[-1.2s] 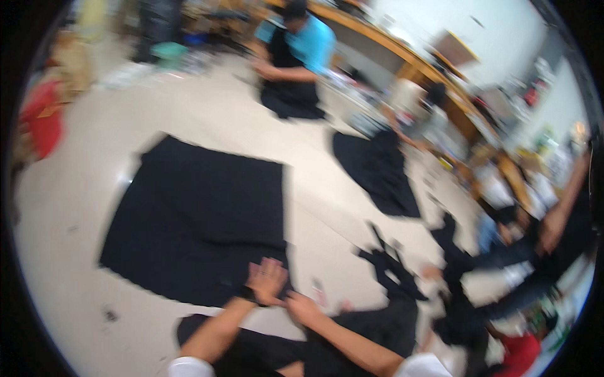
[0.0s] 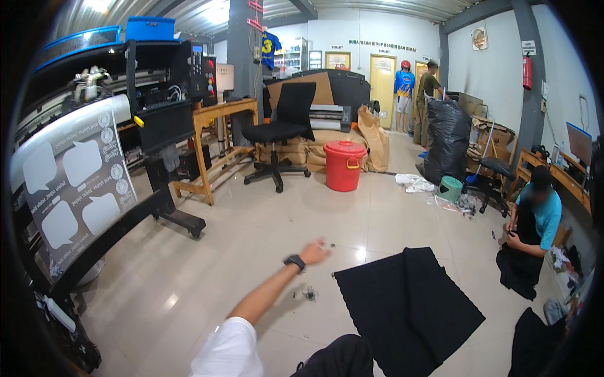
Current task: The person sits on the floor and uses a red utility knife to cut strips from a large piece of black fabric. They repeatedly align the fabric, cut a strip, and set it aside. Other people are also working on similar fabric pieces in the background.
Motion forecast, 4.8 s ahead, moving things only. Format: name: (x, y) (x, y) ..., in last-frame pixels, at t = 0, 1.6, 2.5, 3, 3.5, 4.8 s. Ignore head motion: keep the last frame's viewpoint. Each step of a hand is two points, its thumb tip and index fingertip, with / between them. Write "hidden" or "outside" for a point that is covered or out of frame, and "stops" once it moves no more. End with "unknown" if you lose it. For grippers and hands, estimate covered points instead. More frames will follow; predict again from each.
large black fabric piece: (408, 306) (406, 326) stops
left hand: (332, 254)/(327, 241) outside/(414, 374) outside unknown

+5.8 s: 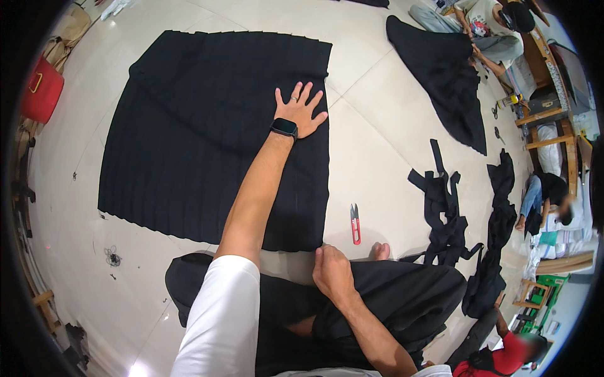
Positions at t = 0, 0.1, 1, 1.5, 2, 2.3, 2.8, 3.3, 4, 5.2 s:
large black fabric piece: (219, 137) (221, 139) (219, 135) (219, 134) (218, 124) stops
tangle of black thread: (113, 258) (113, 258) (113, 258) (113, 258) (113, 258) (113, 258) (114, 255) (138, 235) (466, 289) (409, 368)
right hand: (319, 252)/(323, 257) (320, 253)/(323, 258) (317, 322)/(319, 323) (350, 374)/(345, 365) (358, 303)/(358, 288) (303, 345)/(289, 313) (296, 304)/(285, 310) (297, 295)/(290, 284) (471, 303)/(471, 295) (405, 370)/(409, 369)

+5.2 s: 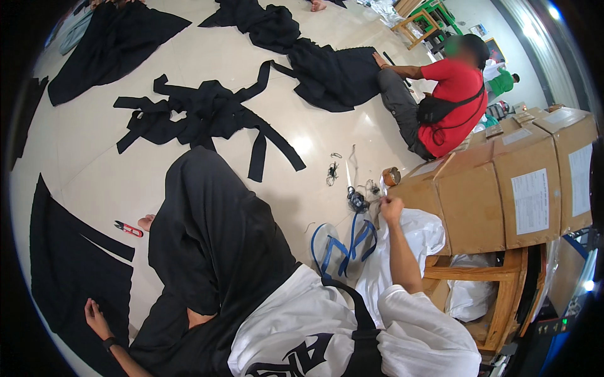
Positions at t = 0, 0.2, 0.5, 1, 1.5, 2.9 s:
large black fabric piece: (75, 278) (75, 278) (75, 278) (75, 278) (90, 288) (108, 291)
left hand: (91, 300)/(89, 296) (93, 302)/(91, 299) (95, 301)/(90, 297) (129, 300)/(98, 291) (142, 322)/(106, 316) (94, 255)/(82, 243)
right hand: (378, 203)/(381, 196) (390, 192)/(389, 190) (410, 186)/(414, 181) (257, 108)/(251, 97) (116, 258)/(109, 247) (91, 243)/(88, 241)

